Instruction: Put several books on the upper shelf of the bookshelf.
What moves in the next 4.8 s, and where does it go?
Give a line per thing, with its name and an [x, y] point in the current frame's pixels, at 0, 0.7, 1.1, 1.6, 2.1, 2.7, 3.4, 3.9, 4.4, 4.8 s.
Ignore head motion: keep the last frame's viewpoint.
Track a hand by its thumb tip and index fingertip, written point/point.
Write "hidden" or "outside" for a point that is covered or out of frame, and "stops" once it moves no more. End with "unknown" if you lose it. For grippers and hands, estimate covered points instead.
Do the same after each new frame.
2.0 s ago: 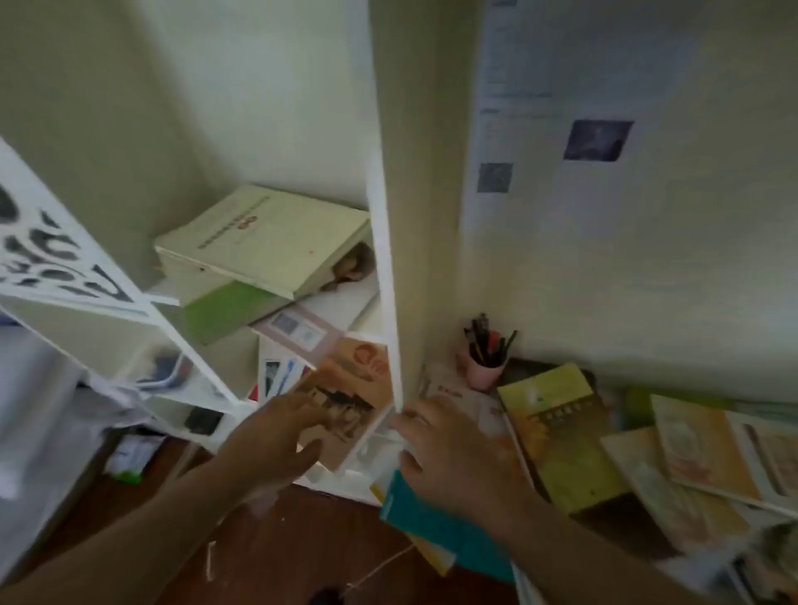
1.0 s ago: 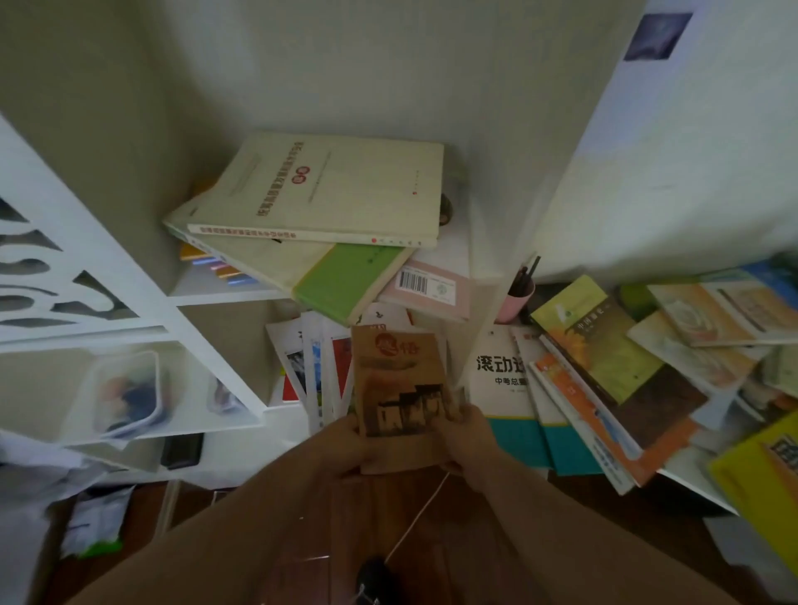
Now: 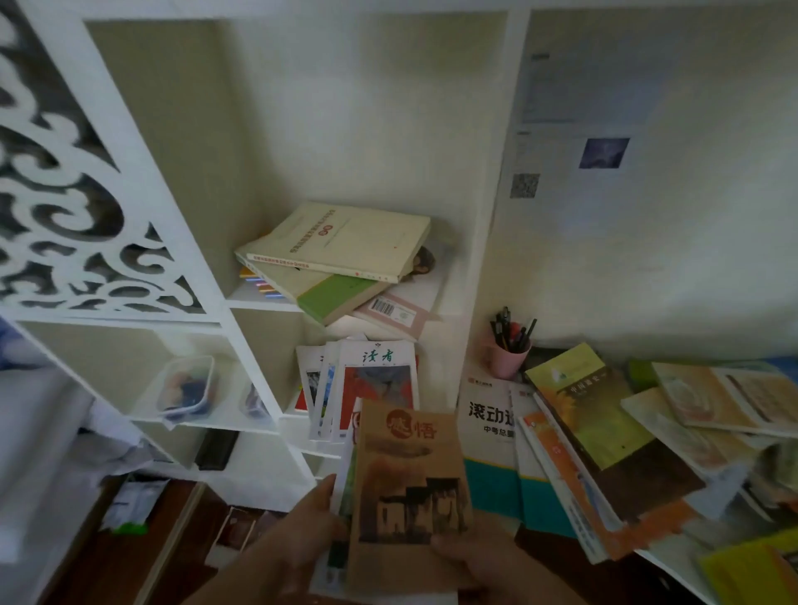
brown-covered magazine: [409, 496] [393, 407] [408, 406] [386, 414] [389, 408] [390, 406] [350, 408] [347, 366] [355, 371] [299, 398]
stack of white magazines: [359, 380] [322, 396] [324, 388] [317, 396] [312, 408] [310, 420] [311, 400] [320, 340] [348, 353] [309, 360]
left hand: [372, 527]/[379, 489] [315, 435]/[319, 418] [323, 418]/[325, 414] [318, 442]/[316, 428] [297, 455]/[291, 436] [280, 428]/[290, 431] [336, 405]/[326, 397] [327, 379]/[325, 365] [336, 382]/[332, 354] [271, 406]/[279, 372]
right hand: [422, 537]/[423, 504] [406, 417]/[406, 416] [410, 427]/[420, 421] [389, 441]/[415, 441] [402, 448]/[398, 426] [402, 416]/[410, 411] [375, 403]/[373, 419] [373, 372]/[393, 359] [358, 386]/[375, 370] [322, 410]/[328, 372]

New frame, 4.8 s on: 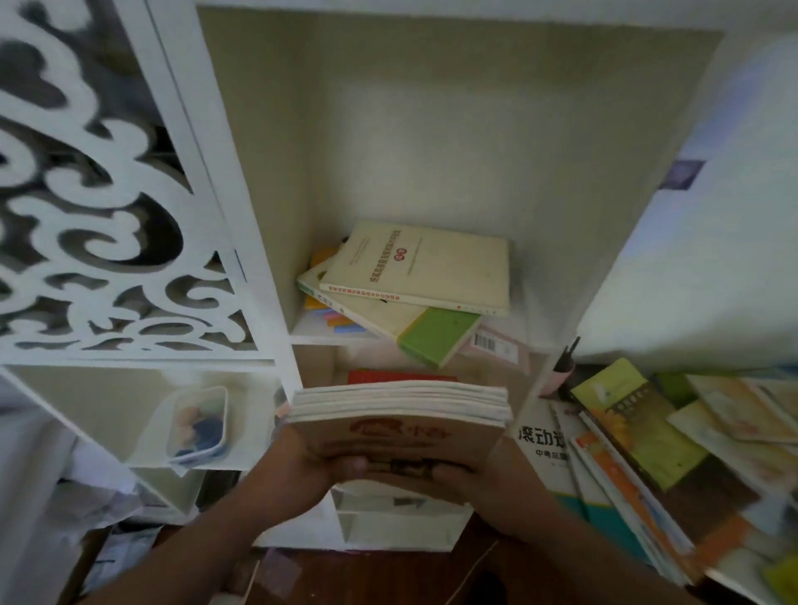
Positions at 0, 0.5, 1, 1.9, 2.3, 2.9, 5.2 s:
brown-covered magazine: [401, 449] outside outside outside outside outside hidden
stack of white magazines: [399, 402] hidden hidden hidden outside outside hidden
red book: [399, 377] [399, 377] [399, 377] hidden hidden hidden [385, 430]
left hand: [370, 461]/[376, 420] outside unknown
right hand: [431, 463]/[428, 416] outside unknown

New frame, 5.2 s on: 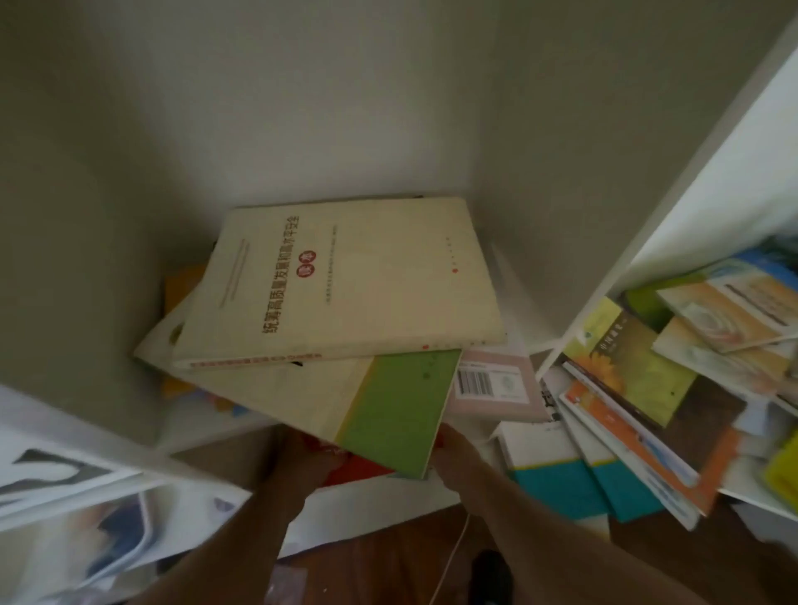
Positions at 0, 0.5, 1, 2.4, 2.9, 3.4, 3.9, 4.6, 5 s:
red book: [355, 464] [373, 467] [396, 471] hidden hidden hidden hidden hidden hidden

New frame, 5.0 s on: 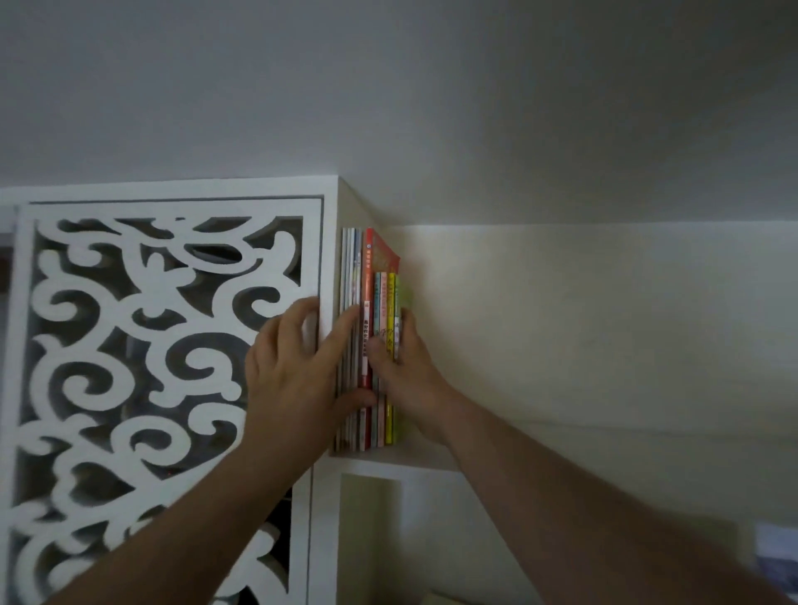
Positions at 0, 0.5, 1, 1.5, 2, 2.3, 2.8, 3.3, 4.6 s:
brown-covered magazine: [360, 337] [358, 332] [364, 391] stops
red book: [370, 331] [358, 331] [380, 404] stops
bunch of small teal, pink and yellow books: [385, 349] [386, 355] [381, 351] [402, 364] stops
thin green picture book: [399, 337] [403, 344] [399, 341] [498, 450] stops
left hand: [372, 401]/[345, 307] [369, 390]/[350, 323] [357, 394]/[360, 342] outside outside outside outside outside outside
right hand: [357, 333]/[383, 301] [367, 362]/[383, 307] [366, 395]/[378, 325] outside outside outside outside outside outside

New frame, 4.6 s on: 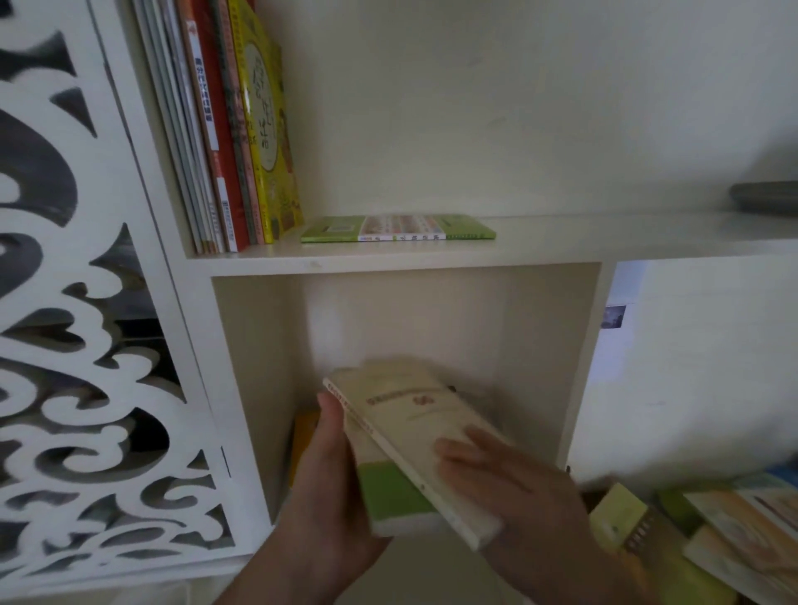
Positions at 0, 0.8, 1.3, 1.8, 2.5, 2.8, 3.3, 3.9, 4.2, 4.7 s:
bunch of small teal, pink and yellow books: [262, 125] [262, 125] [262, 125] [262, 125] [262, 125] [262, 125] [262, 125] [262, 125] [262, 125] [239, 168]
thin green picture book: [399, 228] [399, 228] [399, 228] [399, 228] [482, 214] [443, 193] [280, 154] [266, 158] [266, 158] [267, 177]
cream book with red title: [424, 443] [479, 429] [431, 481] [699, 335] [605, 119] [610, 113] [467, 114] [311, 139] [305, 108] [316, 101]
green and white book: [389, 480] [375, 493] [338, 484] [423, 305] [516, 110] [462, 117] [379, 129] [289, 141] [289, 119] [311, 120]
left hand: [338, 392]/[413, 403] [336, 451]/[390, 473] [386, 542]/[414, 479] [610, 405]/[576, 256] [529, 234]/[511, 184] [445, 180]/[474, 179] [273, 43]/[260, 21] [259, 100]/outside [283, 81]/outside [245, 27]/[213, 6]
right hand: [460, 486]/[444, 463] [522, 436]/[513, 418] [461, 486]/[471, 423] [632, 423]/[639, 326] [606, 171]/[605, 121] [614, 165]/[617, 116] [482, 159]/[476, 119] [303, 123]/[327, 71] [253, 171]/[262, 35] [281, 141]/[310, 55]

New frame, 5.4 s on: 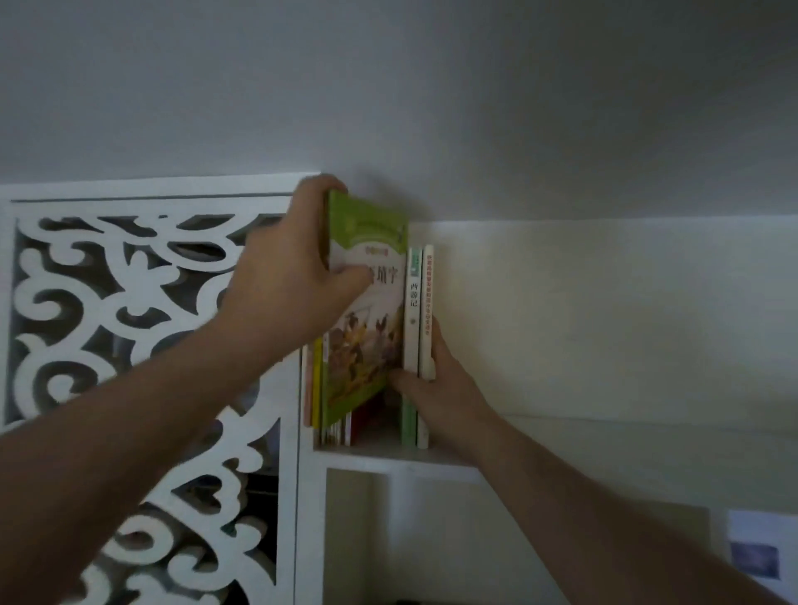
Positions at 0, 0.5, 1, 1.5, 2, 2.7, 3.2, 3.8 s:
bunch of small teal, pink and yellow books: [315, 368] [348, 385] [396, 407] [390, 353] [386, 334] stops
thin green picture book: [367, 306] [386, 289] [413, 390] [412, 352] [409, 322] [518, 443] stops
cream book with red title: [426, 343] [391, 352] [339, 365] stops
green and white book: [411, 343] [392, 369] [370, 400] stops
beige book with yellow illustration: outside outside outside outside outside outside [441, 603] outside
left hand: [362, 265]/[348, 197] [364, 227]/[335, 155] [415, 306]/[395, 264] [388, 335]/[376, 232] [375, 463]/[391, 441] outside [401, 586]/[428, 597] outside
right hand: [394, 373]/[411, 310] [387, 410]/[386, 398] [368, 406]/[388, 331] [372, 407]/[396, 320] [381, 417]/[387, 375] outside outside outside

